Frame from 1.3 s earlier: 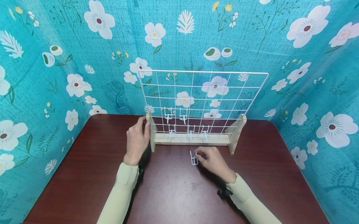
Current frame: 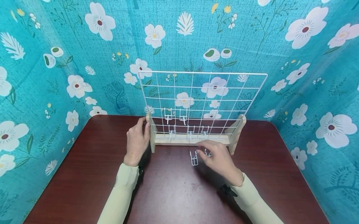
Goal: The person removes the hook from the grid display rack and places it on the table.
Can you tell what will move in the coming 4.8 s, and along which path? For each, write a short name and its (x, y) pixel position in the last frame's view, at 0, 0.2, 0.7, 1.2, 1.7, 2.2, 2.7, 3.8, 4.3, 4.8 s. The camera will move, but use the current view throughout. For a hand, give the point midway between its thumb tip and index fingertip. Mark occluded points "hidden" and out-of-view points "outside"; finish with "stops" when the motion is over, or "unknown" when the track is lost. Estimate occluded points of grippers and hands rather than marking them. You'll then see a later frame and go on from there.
right hand: (200, 149) (198, 146) (195, 140) (193, 134) (192, 128) (188, 124) (186, 124) (185, 123) (186, 121) (185, 118)

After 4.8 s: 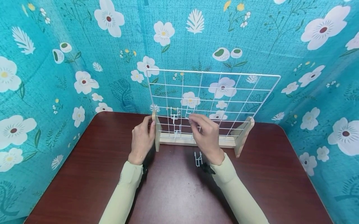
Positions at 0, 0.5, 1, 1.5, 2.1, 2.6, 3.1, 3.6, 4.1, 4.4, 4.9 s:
white wire hook: (189, 113) (188, 115) (187, 122) (186, 128) (186, 133) (184, 141) (182, 145) (181, 148) (180, 150) (179, 152) (180, 155)
right hand: (192, 118) (190, 121) (190, 129) (189, 135) (189, 140) (187, 145) (186, 147) (185, 149) (183, 151) (183, 153) (182, 155)

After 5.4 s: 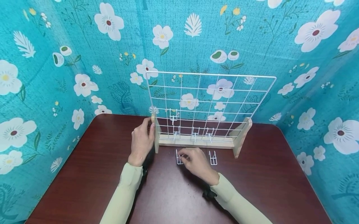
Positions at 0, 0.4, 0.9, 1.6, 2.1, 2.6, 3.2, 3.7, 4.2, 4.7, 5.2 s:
right hand: (181, 157) (181, 157) (181, 158) (181, 157) (182, 156) (182, 155) (183, 151) (184, 146) (183, 142) (183, 138) (183, 136)

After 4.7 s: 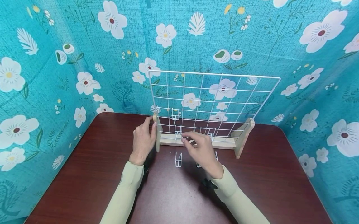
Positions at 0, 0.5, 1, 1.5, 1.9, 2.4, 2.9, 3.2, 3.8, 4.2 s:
right hand: (185, 138) (185, 135) (184, 131) (182, 126) (180, 124) (179, 123) (177, 123) stops

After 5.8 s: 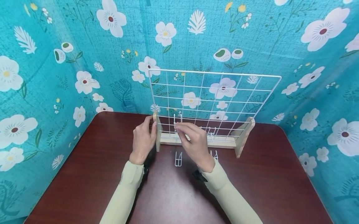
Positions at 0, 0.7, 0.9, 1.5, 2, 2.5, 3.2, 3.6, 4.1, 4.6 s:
white wire hook: (177, 121) (185, 126) (187, 127) (197, 129) (206, 129) (213, 131) (223, 136) (226, 140) (226, 145) (226, 151)
right hand: (178, 127) (185, 132) (188, 133) (198, 135) (208, 135) (215, 136) (226, 139) (229, 143) (231, 147) (230, 150)

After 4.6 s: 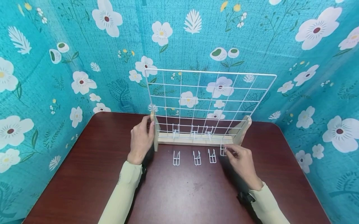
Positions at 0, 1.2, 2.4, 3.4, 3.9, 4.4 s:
white wire hook: (223, 149) (224, 155) stops
right hand: (228, 148) (228, 151) (229, 152) (231, 147) (227, 144) (222, 143)

